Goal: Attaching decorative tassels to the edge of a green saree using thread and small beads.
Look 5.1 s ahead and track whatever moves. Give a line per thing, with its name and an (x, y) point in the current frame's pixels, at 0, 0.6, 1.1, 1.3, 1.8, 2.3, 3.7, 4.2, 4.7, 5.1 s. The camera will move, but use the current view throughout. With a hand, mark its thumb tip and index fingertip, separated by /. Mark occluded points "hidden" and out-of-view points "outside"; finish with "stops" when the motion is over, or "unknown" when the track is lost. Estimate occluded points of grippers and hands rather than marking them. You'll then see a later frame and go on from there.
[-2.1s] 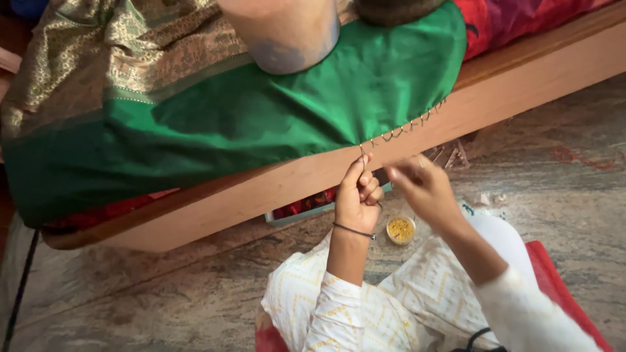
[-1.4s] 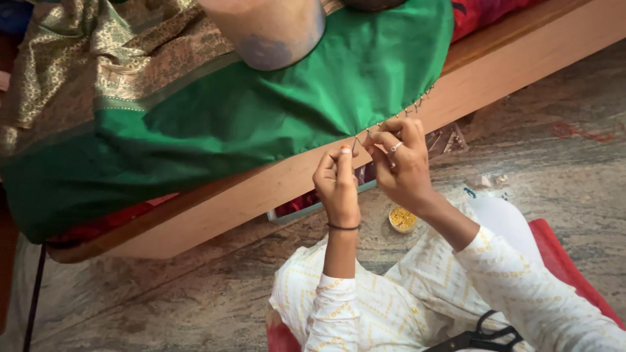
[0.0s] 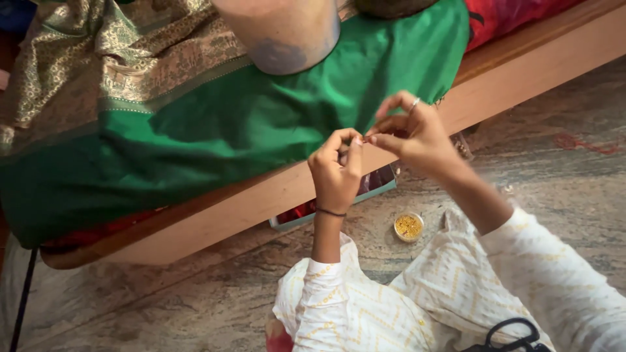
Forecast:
needle with dark green thread: (363, 140) (366, 140) (360, 154) (355, 151) (358, 151) (362, 143) (364, 142) (359, 142) (357, 153) (351, 147)
left hand: (359, 137)/(359, 139) (358, 138)/(361, 142) (351, 159)/(350, 158) (348, 156)/(345, 159) (341, 143)/(348, 158) (354, 139)/(358, 135) (353, 140)/(353, 140) (353, 140)/(352, 141) (348, 160)/(348, 159) (343, 152)/(343, 153)
right hand: (374, 140)/(381, 120) (375, 138)/(371, 135) (375, 146)/(372, 146) (374, 140)/(370, 144) (380, 158)/(369, 152) (367, 140)/(370, 135) (379, 148)/(383, 146) (364, 142)/(366, 136) (369, 146)/(368, 144) (371, 131)/(365, 136)

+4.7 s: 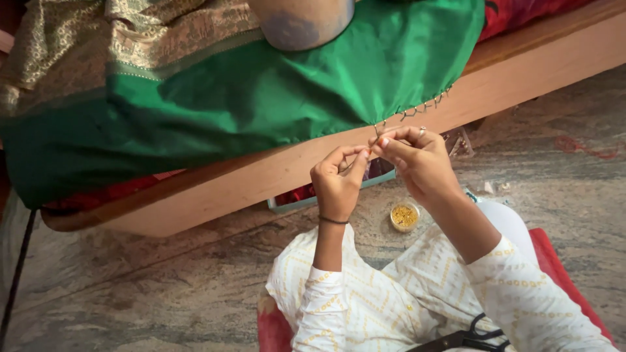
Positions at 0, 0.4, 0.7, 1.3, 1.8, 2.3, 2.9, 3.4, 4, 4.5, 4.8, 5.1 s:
black-handled scissors: (460, 339) (460, 339) (460, 339) (460, 339) (460, 339) (481, 337) (482, 160) (471, 156) (466, 344) (458, 328) stops
needle with dark green thread: (374, 146) (368, 139) (365, 144) (375, 135) (371, 129) (375, 136) (368, 148) (369, 149) (373, 137) (423, 212) (408, 227) (454, 229)
left hand: (364, 151)/(364, 151) (360, 143)/(359, 144) (359, 143)/(360, 146) (368, 134)/(373, 133) (368, 131)/(369, 128) (371, 138)/(373, 135) (365, 141)/(366, 141) (366, 142)/(367, 143) (371, 134)/(369, 132) (417, 188)/(419, 189) (376, 186)/(379, 189) (417, 217)/(417, 215)
right hand: (386, 139)/(385, 137) (389, 125)/(382, 129) (386, 126)/(382, 131) (380, 138)/(378, 140) (426, 278)/(432, 278) (510, 346)/(500, 341) (479, 211)/(493, 191) (476, 198)/(486, 183) outside/(488, 343) (424, 246)/(425, 212) (435, 239)/(426, 237) (473, 230)/(476, 230)

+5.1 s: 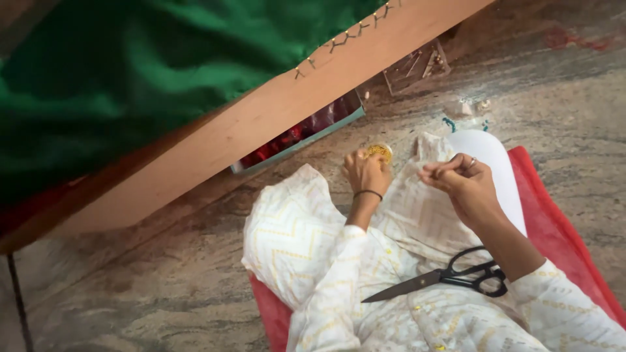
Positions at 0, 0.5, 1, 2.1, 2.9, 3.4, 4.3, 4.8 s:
needle with dark green thread: (421, 173) (412, 178) (383, 152) (353, 173) (330, 107) (305, 102) (299, 100) (297, 106)
left hand: (386, 164)/(386, 162) (362, 154)/(362, 151) (354, 152)/(358, 151) (339, 171)/(350, 167) (294, 98)/(289, 90) (289, 97)/(292, 100) (288, 97)/(294, 104) (284, 94)/(295, 103)
right hand: (440, 171)/(444, 171) (416, 189)/(414, 190) (391, 157)/(389, 155) (363, 179)/(365, 171) (336, 112)/(334, 105) (311, 102)/(310, 98) (305, 102)/(305, 99) (304, 100)/(305, 95)

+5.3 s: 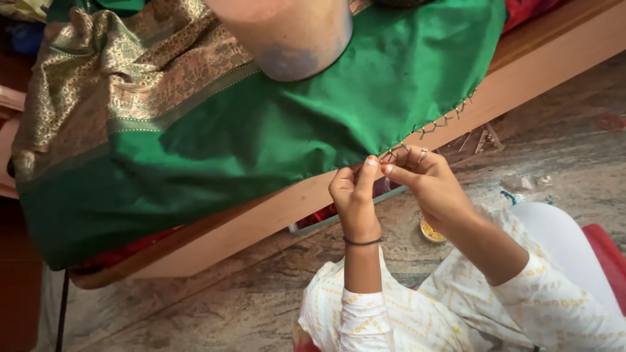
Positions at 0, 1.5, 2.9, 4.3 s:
needle with dark green thread: (381, 168) (378, 164) (388, 188) (381, 181)
left hand: (370, 161)/(375, 163) (370, 163)/(373, 161) (390, 202)/(385, 200) (385, 209)/(383, 205)
right hand: (387, 168)/(385, 164) (384, 156)/(390, 136) (412, 182)/(407, 178) (411, 198)/(395, 197)

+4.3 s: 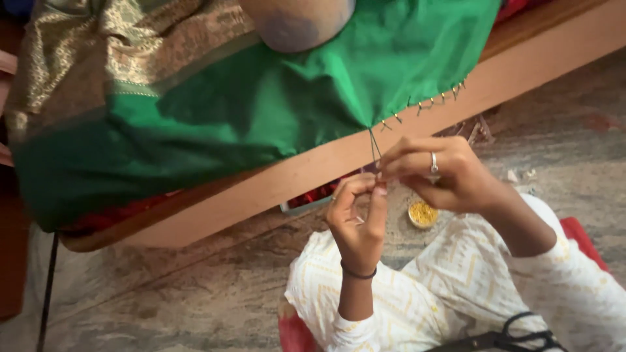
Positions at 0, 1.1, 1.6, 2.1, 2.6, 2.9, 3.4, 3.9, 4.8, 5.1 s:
needle with dark green thread: (376, 161) (378, 152) (369, 160) (363, 148) (379, 143) (375, 142) (378, 141) (371, 141) (368, 151) (375, 150)
left hand: (378, 189)/(376, 185) (377, 158)/(380, 163) (367, 172)/(369, 175) (346, 144)/(371, 147) (369, 148)/(370, 143) (368, 145)/(367, 142) (370, 146)/(368, 141) (358, 137)/(366, 140) (353, 157)/(356, 153) (369, 152)/(372, 149)
right hand: (402, 178)/(388, 176) (382, 148)/(376, 152) (378, 163)/(376, 156) (373, 171)/(366, 167) (384, 137)/(381, 139) (384, 142)/(387, 118) (380, 132)/(377, 139) (377, 132)/(374, 129) (384, 144)/(378, 146) (382, 147)/(383, 148)

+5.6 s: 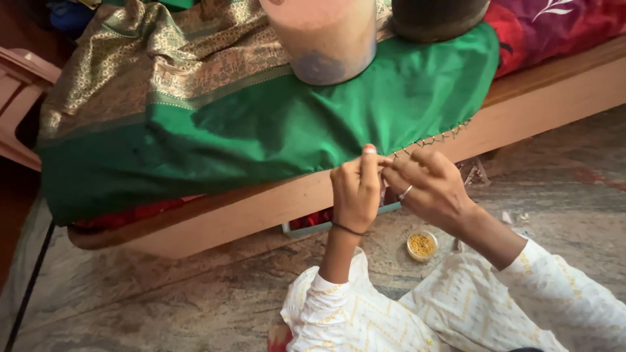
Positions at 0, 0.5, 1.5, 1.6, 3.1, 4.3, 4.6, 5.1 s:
black-handled scissors: hidden hidden hidden hidden outside (466, 199) (460, 193) (458, 204)
needle with dark green thread: (382, 166) (392, 164) (373, 176) (373, 177) (376, 170) (374, 171) (370, 172) (372, 178)
left hand: (367, 146)/(390, 162) (389, 164)/(385, 161) (367, 183)/(367, 176) (364, 184)/(365, 180) (376, 174)/(377, 174) (372, 173)/(375, 174) (369, 173)/(372, 175) (371, 179)/(373, 180)
right hand: (393, 177)/(384, 167) (398, 157)/(395, 161) (397, 171)/(397, 166) (399, 168)/(397, 169) outside (482, 236)/(502, 223) (479, 230)/(498, 220) (477, 241)/(496, 231)

